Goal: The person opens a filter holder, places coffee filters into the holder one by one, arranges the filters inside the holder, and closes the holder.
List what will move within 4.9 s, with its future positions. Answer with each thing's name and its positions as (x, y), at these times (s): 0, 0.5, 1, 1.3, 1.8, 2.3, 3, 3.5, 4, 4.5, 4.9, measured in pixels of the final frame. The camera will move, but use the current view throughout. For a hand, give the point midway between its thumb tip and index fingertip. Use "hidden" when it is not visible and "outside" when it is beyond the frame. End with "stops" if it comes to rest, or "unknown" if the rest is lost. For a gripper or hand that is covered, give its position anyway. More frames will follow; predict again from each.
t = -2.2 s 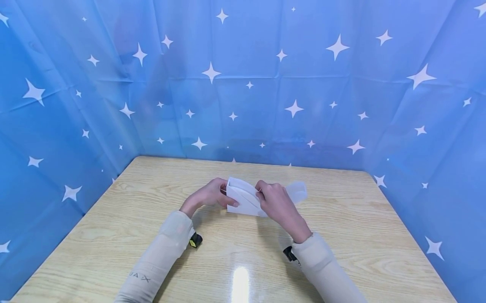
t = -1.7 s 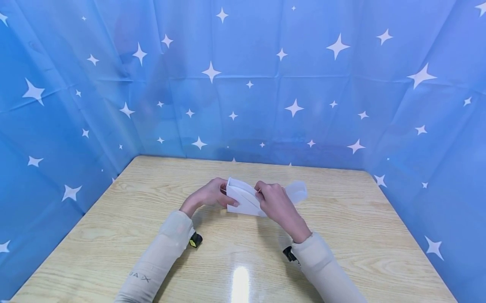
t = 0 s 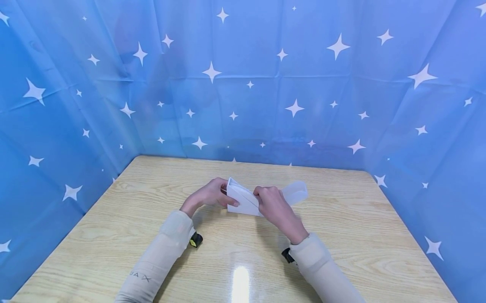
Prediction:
right hand: (261, 197) (263, 193) (272, 184) (283, 176) (306, 169) (314, 176) (309, 193) (308, 193) (307, 192) (305, 192) (303, 189)

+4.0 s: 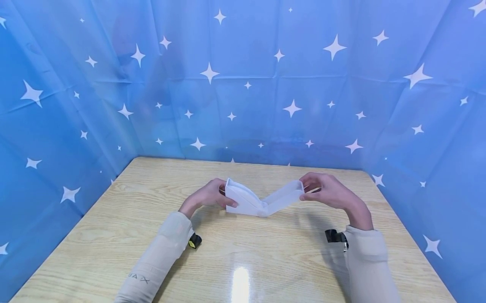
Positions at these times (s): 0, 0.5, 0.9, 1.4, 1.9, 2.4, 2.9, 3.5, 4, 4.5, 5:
translucent hinged filter holder lid: (284, 197) (283, 196) (282, 195) (280, 194) (278, 193) (276, 192) (274, 191) (270, 191) (268, 190) (266, 190) (263, 189)
right hand: (305, 192) (303, 191) (301, 189) (297, 187) (293, 185) (289, 184) (286, 182) (280, 182) (276, 182) (273, 183) (269, 184)

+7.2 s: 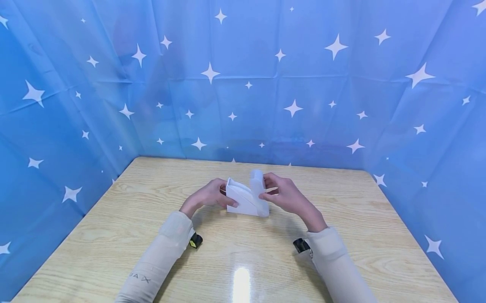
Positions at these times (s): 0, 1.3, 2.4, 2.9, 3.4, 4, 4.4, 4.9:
translucent hinged filter holder lid: (259, 190) (255, 191) (251, 192) (249, 193) stops
right hand: (264, 188) (261, 191) (258, 193) (257, 195) stops

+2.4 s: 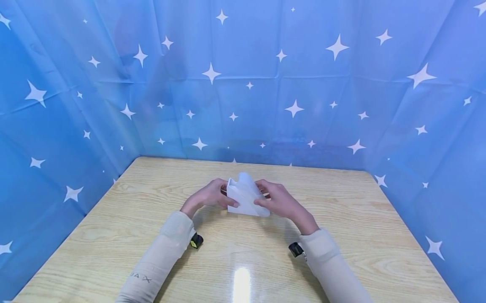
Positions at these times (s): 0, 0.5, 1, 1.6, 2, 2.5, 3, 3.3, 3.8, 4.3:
right hand: (258, 194) (258, 195) (257, 195) (257, 196) (257, 197) (256, 198) (260, 198) (270, 193) (274, 190) (275, 189)

